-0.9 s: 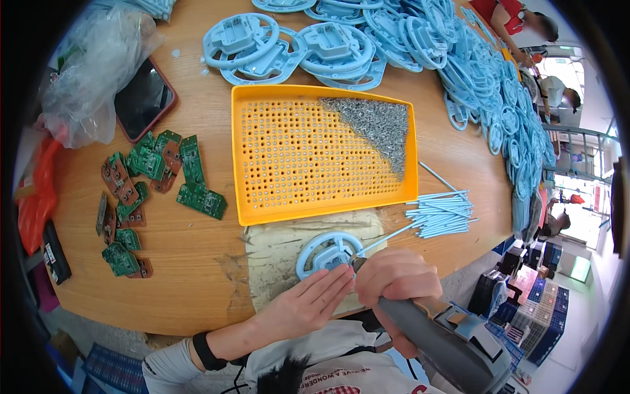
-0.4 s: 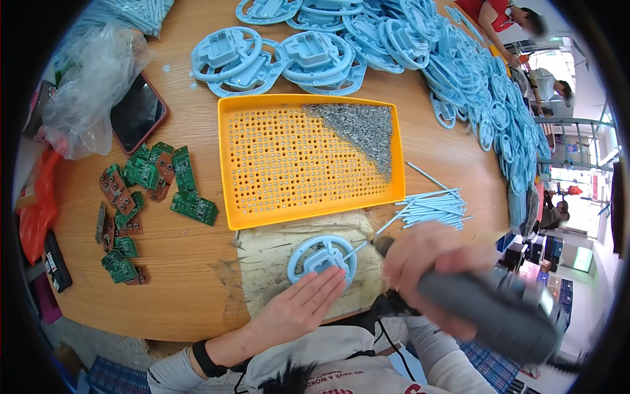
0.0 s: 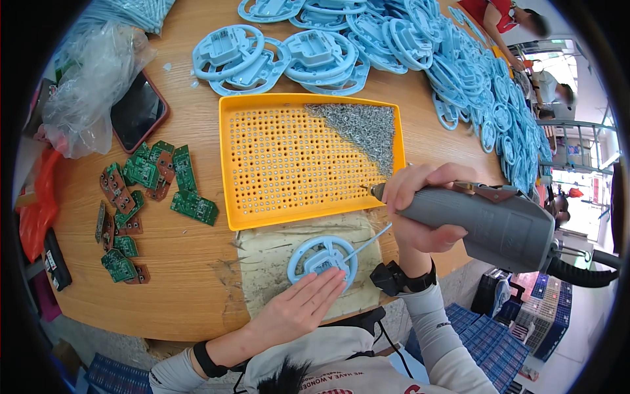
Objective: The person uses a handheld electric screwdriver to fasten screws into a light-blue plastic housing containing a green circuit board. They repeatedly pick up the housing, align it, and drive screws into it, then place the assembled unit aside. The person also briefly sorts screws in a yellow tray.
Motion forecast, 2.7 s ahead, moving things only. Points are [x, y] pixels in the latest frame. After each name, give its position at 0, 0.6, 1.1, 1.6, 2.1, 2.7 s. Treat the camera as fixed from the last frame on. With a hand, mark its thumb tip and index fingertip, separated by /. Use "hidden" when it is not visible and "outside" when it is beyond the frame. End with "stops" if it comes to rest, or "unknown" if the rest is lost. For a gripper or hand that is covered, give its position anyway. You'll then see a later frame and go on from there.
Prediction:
grey electric screwdriver: [472, 222] [483, 247] [447, 350] [426, 357] [445, 337] [479, 223]
right hand: [459, 266]/[436, 174] [473, 281]/[449, 189] [424, 382]/[415, 319] [390, 382]/[389, 322] [424, 368]/[394, 315] [470, 258]/[446, 179]

